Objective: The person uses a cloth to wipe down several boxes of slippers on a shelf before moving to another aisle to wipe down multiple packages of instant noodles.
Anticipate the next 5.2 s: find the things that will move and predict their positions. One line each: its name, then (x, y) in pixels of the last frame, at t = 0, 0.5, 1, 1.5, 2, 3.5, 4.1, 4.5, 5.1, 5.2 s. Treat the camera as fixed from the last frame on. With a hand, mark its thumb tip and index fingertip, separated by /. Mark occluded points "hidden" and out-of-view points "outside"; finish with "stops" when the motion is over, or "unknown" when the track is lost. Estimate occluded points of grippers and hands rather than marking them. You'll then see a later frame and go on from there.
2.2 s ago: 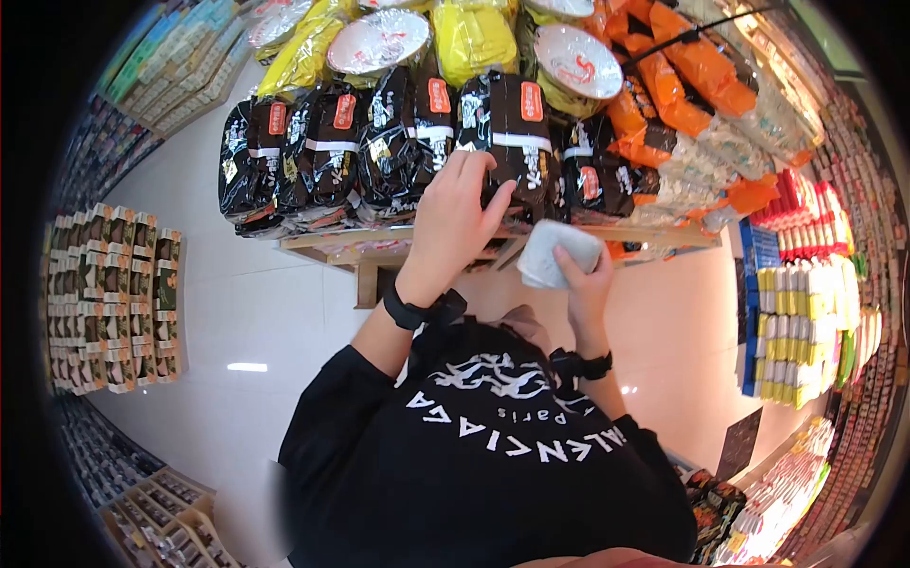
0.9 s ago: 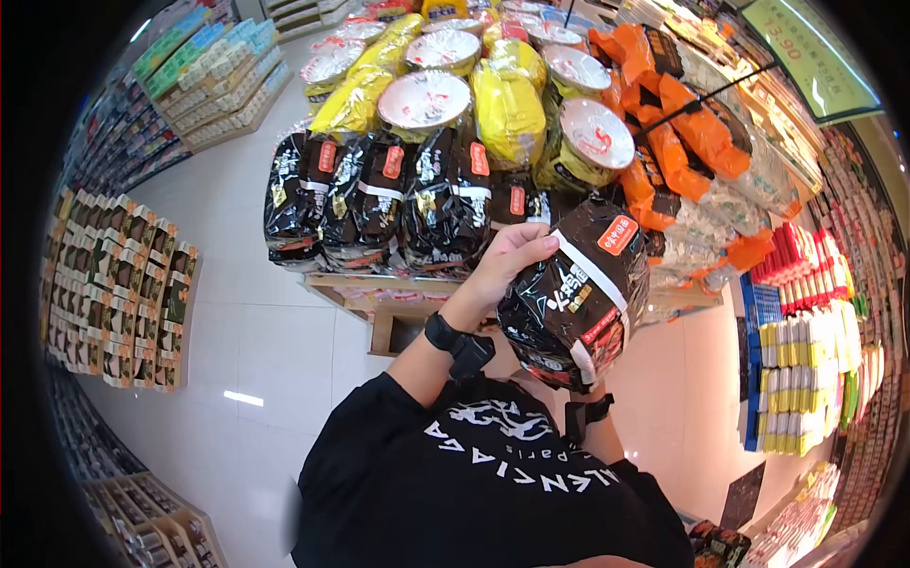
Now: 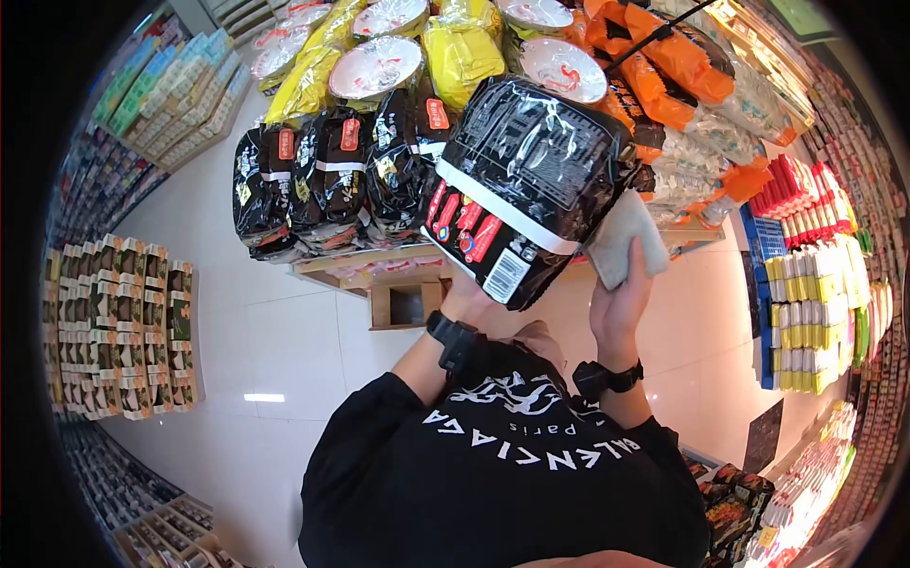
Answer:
black instant noodle multipack: (529, 185) (546, 185) (554, 225) (534, 232) (541, 218) (557, 243) (538, 249) (572, 278) (520, 239) (512, 231)
folded white cloth: (626, 239) (505, 308) (660, 210) (585, 233) (531, 267) (649, 256) (669, 247) (642, 259) (593, 280) (546, 298)
left hand: (473, 226)/(503, 216) (457, 246)/(517, 241) (467, 260)/(510, 230) (485, 269)/(517, 233) (506, 285)/(510, 226) (500, 257)/(496, 227) (460, 251)/(492, 230) (486, 244)/(508, 238) (483, 254)/(522, 245) (505, 265)/(537, 254)
right hand: (644, 242)/(636, 220) (517, 333)/(490, 314) (652, 218)/(666, 185) (599, 249)/(586, 207) (561, 286)/(529, 254) (640, 251)/(625, 231) (659, 250)/(668, 227) (587, 289)/(574, 275) (571, 285)/(591, 250) (527, 327)/(527, 302)

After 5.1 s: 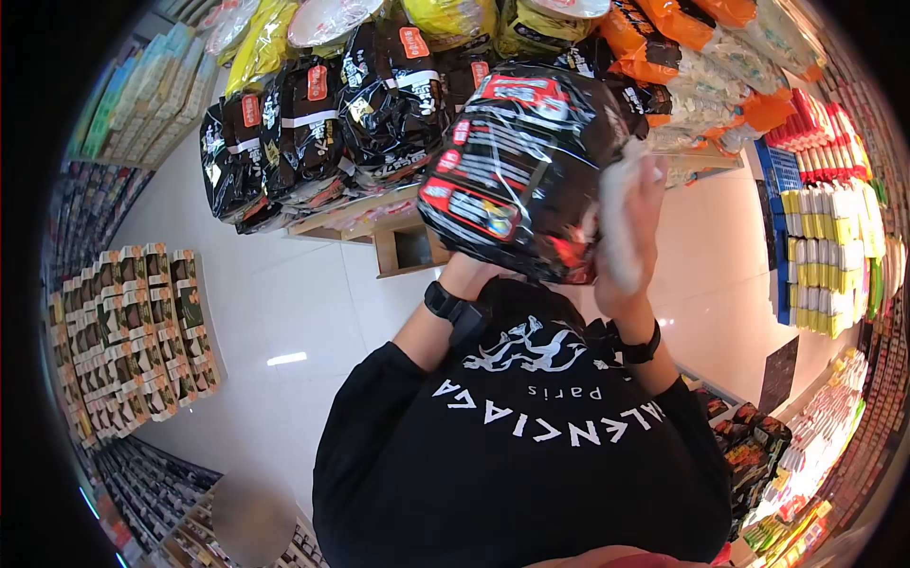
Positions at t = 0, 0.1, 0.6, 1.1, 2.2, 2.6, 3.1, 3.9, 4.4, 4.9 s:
black instant noodle multipack: (526, 170) (515, 163) (507, 149) (496, 162) (506, 174) (586, 165) (584, 147) (578, 129) (559, 104) (533, 96)
folded white cloth: (620, 220) (564, 245) (517, 238) (532, 232) (634, 210) hidden hidden hidden hidden (595, 168)
left hand: (485, 191)/(529, 177) (511, 202)/(548, 186) (494, 187)/(536, 178) (490, 187)/(531, 179) (470, 203)/(497, 186) (509, 169)/(524, 149) (531, 226)/(508, 132) (515, 155)/(527, 127) (477, 114)/(515, 102) (472, 104)/(506, 103)
right hand: (593, 226)/(617, 184) (543, 279)/(541, 253) (529, 264)/(502, 227) (529, 267)/(508, 232) (626, 213)/(607, 183) (626, 207)/(583, 189) (636, 195)/(593, 175) (657, 170)/(633, 151) (600, 173)/(610, 146) (563, 161)/(585, 137)

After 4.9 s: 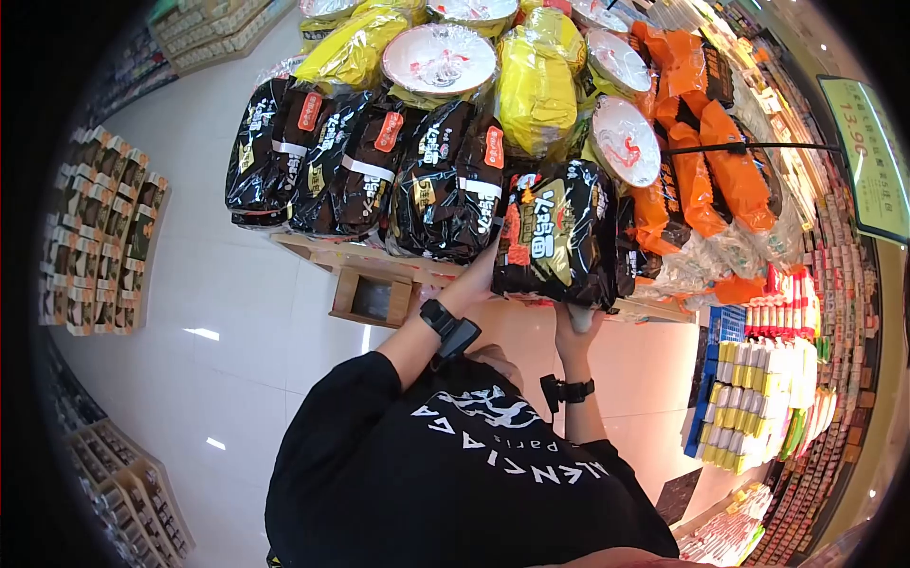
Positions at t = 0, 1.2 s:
black instant noodle multipack: (557, 236) (511, 203)
folded white cloth: (580, 317) (601, 314)
left hand: (509, 225)/(533, 233) (500, 272)/(493, 281)
right hand: (556, 301)/(583, 288) (590, 311)/(607, 280)

